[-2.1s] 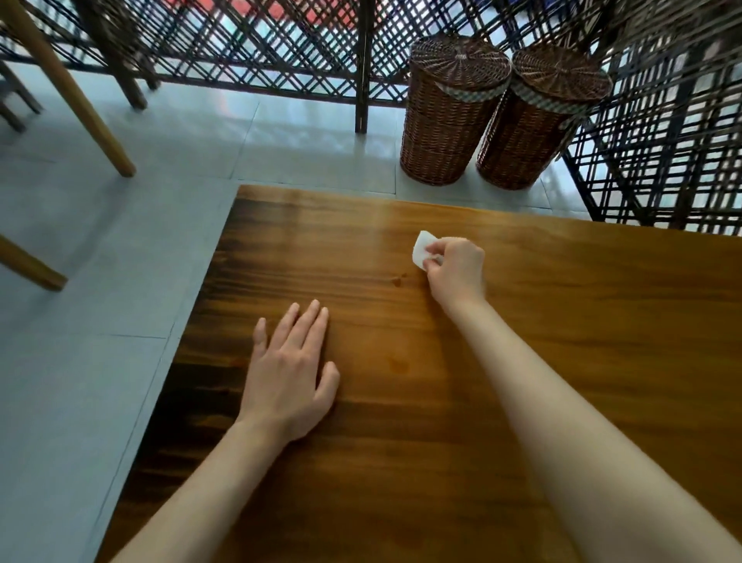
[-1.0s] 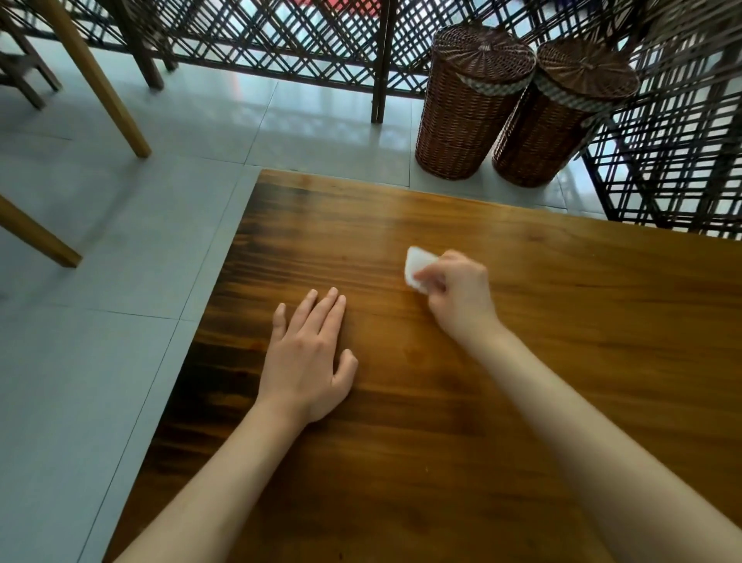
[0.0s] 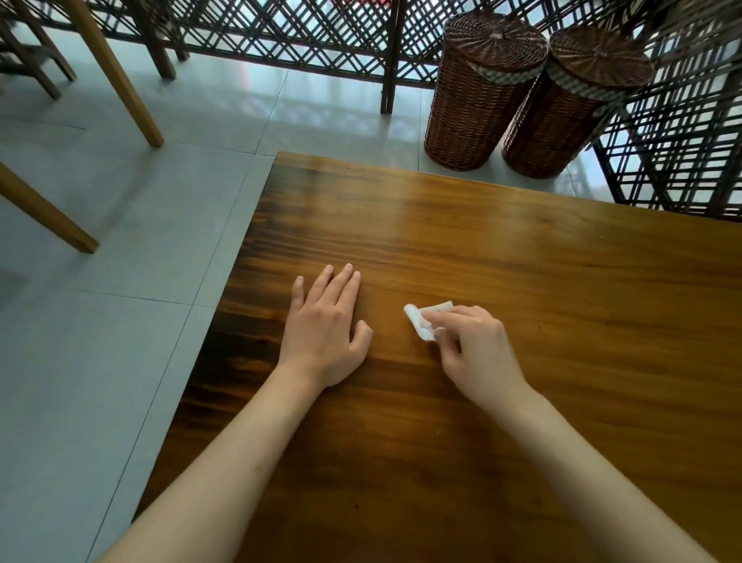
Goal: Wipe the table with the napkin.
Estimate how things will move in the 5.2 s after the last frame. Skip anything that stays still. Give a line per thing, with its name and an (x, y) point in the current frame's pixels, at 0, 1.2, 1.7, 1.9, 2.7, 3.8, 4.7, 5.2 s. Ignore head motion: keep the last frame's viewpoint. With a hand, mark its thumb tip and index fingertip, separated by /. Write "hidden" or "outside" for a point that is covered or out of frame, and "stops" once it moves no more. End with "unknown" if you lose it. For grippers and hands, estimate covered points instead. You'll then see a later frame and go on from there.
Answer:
small white paper napkin: (425, 320) (378, 364) (299, 302) (274, 297) (278, 291) (268, 341) (342, 418) (360, 499)
left hand: (366, 314)/(357, 269) (277, 472)/(276, 411) (264, 463)/(251, 393) (263, 465)/(253, 397) (262, 467)/(253, 399) (260, 462)/(252, 394) (257, 462)/(249, 390) outside/(236, 477)
right hand: (441, 328)/(424, 319) (391, 368)/(386, 370) (307, 300)/(304, 293) (283, 294)/(278, 295) (289, 289)/(285, 280) (281, 339)/(269, 339) (361, 425)/(346, 417) (374, 510)/(363, 491)

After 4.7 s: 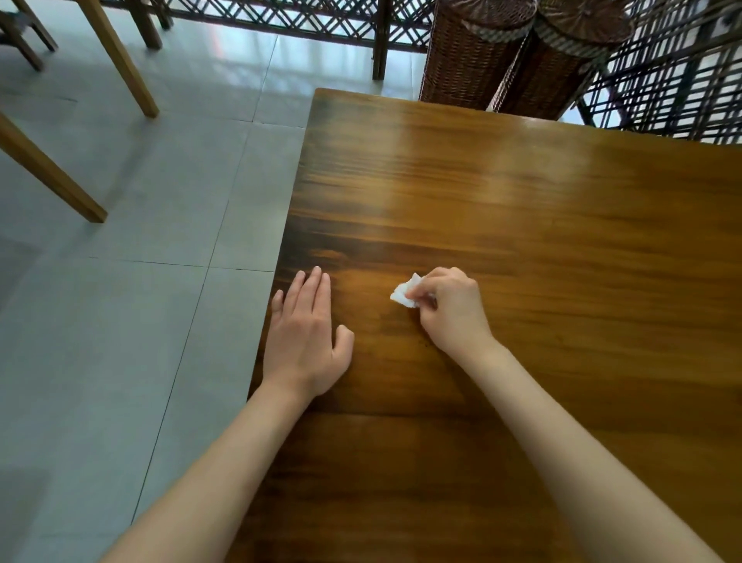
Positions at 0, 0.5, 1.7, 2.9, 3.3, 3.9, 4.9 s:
small white paper napkin: (406, 291) (429, 342) (486, 299) (500, 374) (571, 316) (588, 422) (594, 445)
left hand: (346, 320)/(329, 272) (360, 382)/(336, 324) (500, 466)/(473, 394) (501, 459)/(466, 390) (503, 457)/(462, 388) (509, 460)/(465, 387) (495, 451)/(463, 388)
right hand: (422, 294)/(408, 291) (442, 347)/(431, 337) (511, 303)/(488, 296) (507, 380)/(509, 380) (589, 317)/(573, 304) (608, 432)/(587, 427) (615, 453)/(590, 446)

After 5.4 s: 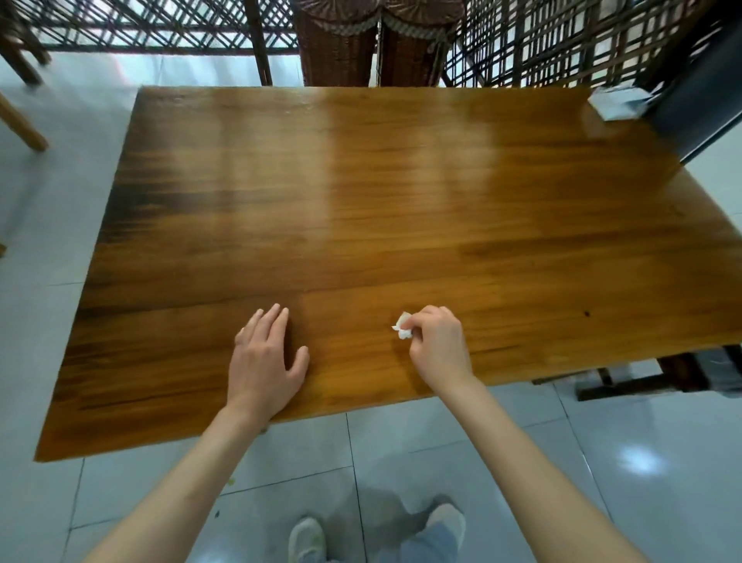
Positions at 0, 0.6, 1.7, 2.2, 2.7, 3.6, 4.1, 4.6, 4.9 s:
small white paper napkin: (402, 326) (532, 283) (479, 257) (433, 305) (488, 345) (593, 291) (598, 305) (627, 296) (623, 298)
left hand: (306, 346)/(284, 309) (473, 319)/(448, 286) (411, 304)/(397, 276) (378, 314)/(369, 283) (399, 308)/(389, 277) (487, 285)/(484, 254) (525, 282)/(520, 251) (548, 277)/(543, 247) (559, 277)/(555, 247)
right hand: (417, 326)/(401, 324) (546, 285)/(530, 283) (487, 249)/(477, 246) (441, 303)/(431, 305) (500, 353)/(489, 351) (600, 307)/(591, 300) (608, 317)/(601, 311) (635, 290)/(615, 285) (632, 302)/(612, 295)

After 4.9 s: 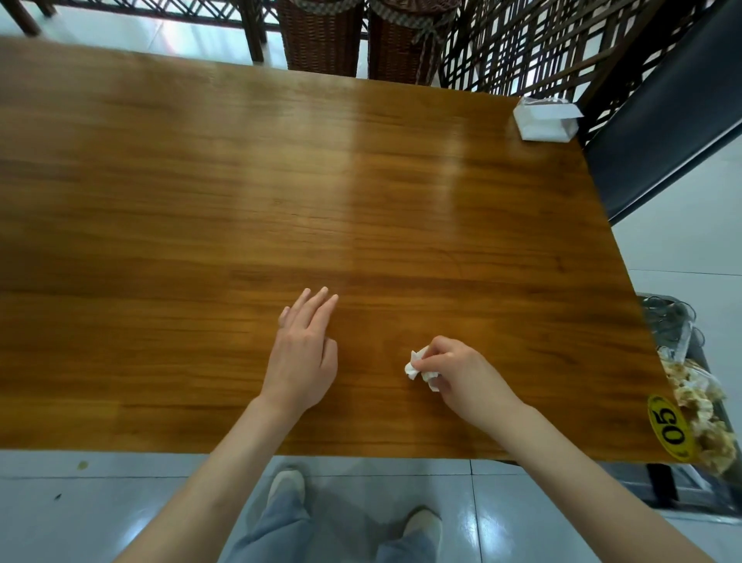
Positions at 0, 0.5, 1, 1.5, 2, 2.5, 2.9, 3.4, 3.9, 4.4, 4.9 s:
small white paper napkin: (420, 367) (450, 326) (482, 329) (534, 269) (483, 222) (514, 215) (545, 217) (557, 236) (562, 285) (567, 233) (503, 253)
left hand: (325, 327)/(332, 288) (343, 336)/(352, 298) (377, 330)/(383, 295) (435, 298)/(436, 265) (449, 234)/(453, 204) (445, 219)/(447, 191) (451, 224)/(452, 196) (513, 265)/(512, 235) (551, 300)/(538, 267) (556, 308)/(542, 274) (519, 305)/(502, 274)
right hand: (428, 375)/(407, 361) (450, 327)/(447, 320) (489, 331)/(480, 319) (540, 265)/(534, 256) (490, 222)/(485, 212) (523, 212)/(514, 206) (552, 213)/(544, 209) (565, 233)/(555, 227) (568, 286)/(558, 284) (574, 227)/(565, 223) (511, 250)/(500, 252)

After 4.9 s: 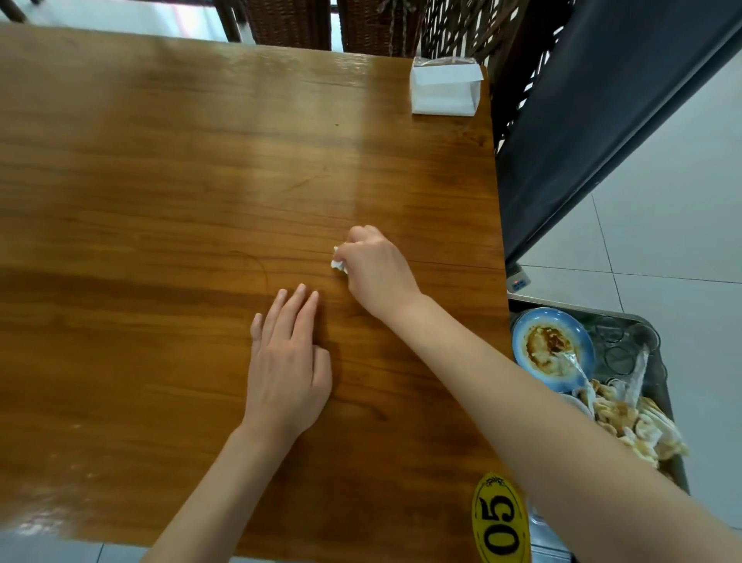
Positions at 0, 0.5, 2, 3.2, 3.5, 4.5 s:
small white paper napkin: (339, 261) (381, 256) (464, 313) (429, 416) (321, 400) (251, 248)
left hand: (318, 335)/(315, 291) (324, 330)/(319, 286) (396, 427)/(360, 353) (298, 396)/(276, 342) (232, 367)/(221, 317) (165, 313)/(145, 265)
right hand: (347, 258)/(337, 260) (387, 251)/(378, 250) (470, 304)/(463, 299) (437, 424)/(429, 415) (324, 408)/(317, 397) (255, 247)/(253, 240)

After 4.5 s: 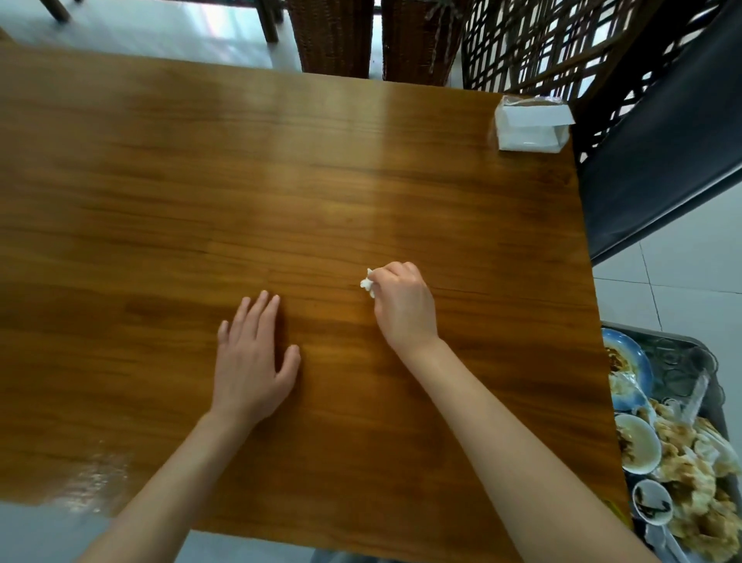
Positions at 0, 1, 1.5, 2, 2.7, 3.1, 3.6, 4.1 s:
small white paper napkin: (369, 283) (364, 320) (380, 299) (379, 316) (351, 307) (380, 265) (377, 221) (391, 219)
left hand: (295, 340)/(276, 297) (296, 329)/(282, 287) (295, 329)/(281, 287) (295, 329)/(281, 290) (320, 258)/(316, 227) (332, 237)/(329, 209) stops
right hand: (374, 283)/(369, 276) (368, 325)/(363, 322) (373, 304)/(373, 292) (381, 316)/(369, 302) (348, 322)/(343, 316) (383, 282)/(370, 285) (383, 225)/(377, 232) (398, 223)/(391, 227)

